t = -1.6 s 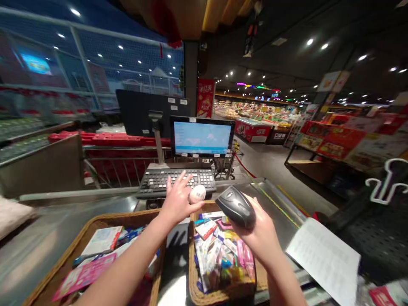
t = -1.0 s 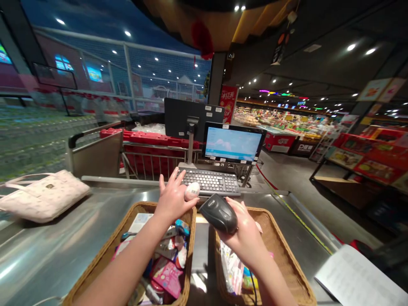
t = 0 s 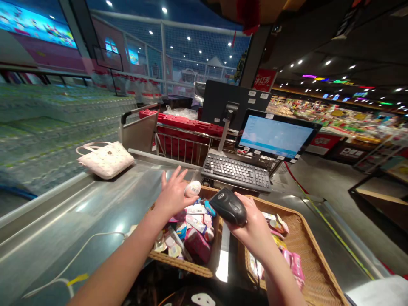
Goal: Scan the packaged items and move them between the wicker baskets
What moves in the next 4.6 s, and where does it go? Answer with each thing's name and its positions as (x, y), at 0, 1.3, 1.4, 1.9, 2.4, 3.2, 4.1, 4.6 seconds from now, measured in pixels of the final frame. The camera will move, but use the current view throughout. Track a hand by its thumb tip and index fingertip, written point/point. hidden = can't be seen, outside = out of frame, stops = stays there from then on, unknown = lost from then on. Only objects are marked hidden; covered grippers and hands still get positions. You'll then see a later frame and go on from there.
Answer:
black barcode scanner: (229, 207) (222, 229) (240, 231) (335, 256) (353, 255) (355, 255) (310, 223) (269, 208)
white egg-shaped candy: (193, 189) (148, 233) stops
long yellow candy tube: (279, 244) (279, 244) (279, 244) (279, 244) (279, 244) (360, 265) (299, 195) (258, 176)
left hand: (196, 197)/(189, 193) (195, 225)/(197, 219) (210, 225)/(211, 218) (278, 263)/(279, 254) unknown
right hand: (230, 219)/(225, 206) (223, 247)/(219, 221) (242, 248)/(236, 223) (329, 267)/(327, 246) (348, 267)/(343, 248) (349, 265)/(344, 248) (309, 234)/(306, 212) (271, 221)/(265, 201)

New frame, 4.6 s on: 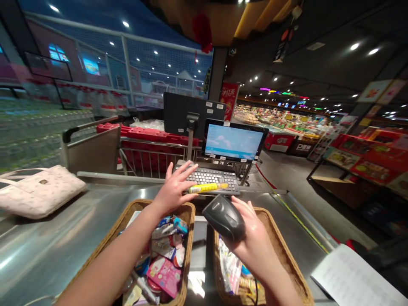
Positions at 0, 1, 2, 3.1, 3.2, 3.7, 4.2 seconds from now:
black barcode scanner: (224, 218) (189, 224) (156, 257) (281, 237) (289, 238) (315, 245) (313, 243)
long yellow candy tube: (208, 187) (175, 199) (125, 278) hidden hidden hidden hidden
left hand: (197, 193)/(196, 187) (160, 209)/(161, 202) (113, 289)/(122, 272) (233, 248)/(237, 238) (243, 251)/(248, 243) (273, 255)/(283, 258) unknown
right hand: (227, 232)/(220, 212) (193, 242)/(184, 224) (163, 276)/(152, 257) (277, 248)/(275, 232) (285, 249)/(283, 234) (312, 256)/(308, 237) (310, 254)/(305, 235)

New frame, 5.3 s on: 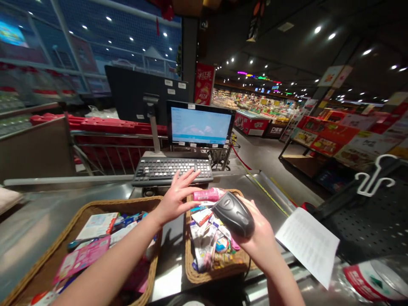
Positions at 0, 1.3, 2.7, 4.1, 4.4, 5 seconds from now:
black barcode scanner: (233, 214) (161, 230) (132, 242) (257, 208) (261, 208) (259, 204)
pink snack pouch: (207, 196) (143, 198) (114, 271) (122, 254) stops
left hand: (200, 202)/(202, 192) (121, 212)/(127, 200) (93, 284)/(103, 272) (224, 225)/(226, 218) (229, 224)/(231, 223) (226, 211)/(227, 214)
right hand: (233, 227)/(228, 204) (167, 245)/(156, 225) (135, 260)/(124, 239) (253, 218)/(253, 206) (261, 218)/(259, 204) (257, 213)/(254, 202)

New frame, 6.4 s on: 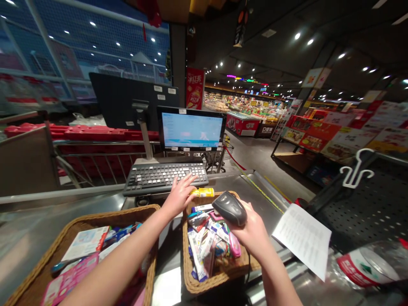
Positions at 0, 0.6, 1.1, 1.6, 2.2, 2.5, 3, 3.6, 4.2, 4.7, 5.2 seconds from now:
black barcode scanner: (229, 209) (197, 211) (184, 214) (174, 217) (157, 223) (150, 226) (140, 232) (173, 228) (259, 218) (273, 216) (276, 215)
yellow-orange candy packet: (203, 192) (179, 179) (169, 178) (158, 184) (138, 200) (127, 215) (120, 228) stops
left hand: (196, 194)/(196, 193) (167, 184)/(170, 180) (154, 184)/(159, 180) (141, 190)/(146, 186) (119, 208)/(124, 204) (108, 222)/(113, 219) (103, 232)/(106, 233) (108, 230)/(113, 223) (207, 223)/(214, 213) unknown
right hand: (229, 220)/(227, 205) (199, 224)/(195, 207) (185, 226)/(181, 208) (175, 230)/(171, 213) (156, 237)/(153, 221) (148, 241)/(147, 222) (138, 248)/(136, 231) (171, 241)/(172, 223) (253, 228)/(255, 212) (270, 226)/(268, 208) (273, 224)/(272, 207)

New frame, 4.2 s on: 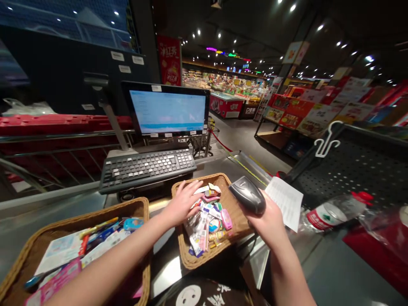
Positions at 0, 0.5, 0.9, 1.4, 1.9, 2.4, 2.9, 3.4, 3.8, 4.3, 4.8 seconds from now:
black barcode scanner: (247, 196) (259, 191) (262, 190) (260, 191) (262, 194) (259, 195) (253, 195) (251, 198) (236, 202) (207, 206) (182, 212)
small pink candy case: (226, 219) (226, 219) (226, 219) (227, 223) (229, 215) (218, 193) (210, 189) (208, 187) (197, 184) (175, 181) (150, 185)
right hand: (243, 205)/(243, 190) (257, 200)/(255, 185) (260, 198)/(258, 183) (258, 200)/(255, 186) (259, 202)/(258, 187) (257, 204)/(256, 188) (250, 203)/(248, 191) (250, 207)/(247, 192) (234, 212)/(232, 195) (206, 216)/(203, 199) (185, 225)/(179, 206)

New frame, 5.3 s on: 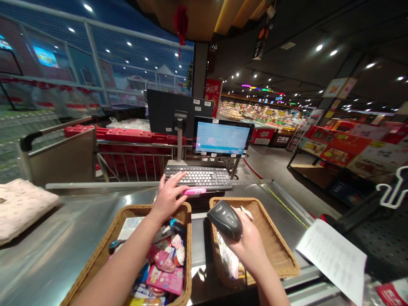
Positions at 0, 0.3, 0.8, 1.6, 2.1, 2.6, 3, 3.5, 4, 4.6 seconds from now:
black barcode scanner: (224, 220) (217, 220) (206, 221) (203, 222) (221, 225) (273, 227) (292, 228) (295, 224) (294, 223) (282, 219)
small pink candy case: (195, 191) (186, 194) (174, 202) (171, 216) (180, 215) stops
white stick packet with blue ends: (250, 242) (250, 242) (250, 242) (250, 242) (250, 242) (250, 242) (250, 242) (255, 246) (263, 227) (249, 200)
left hand: (187, 193)/(190, 191) (179, 196)/(181, 193) (165, 205)/(169, 202) (165, 218)/(167, 218) (182, 212)/(186, 208) (226, 223)/(228, 218) (247, 234)/(251, 233) (249, 234)/(250, 240) (254, 224)/(261, 220) (239, 199)/(239, 198)
right hand: (226, 231)/(224, 211) (218, 231)/(215, 212) (206, 231)/(204, 213) (204, 234)/(200, 217) (222, 237)/(219, 218) (270, 237)/(270, 221) (290, 237)/(288, 221) (293, 233)/(289, 219) (292, 231)/(290, 215) (279, 226)/(276, 213)

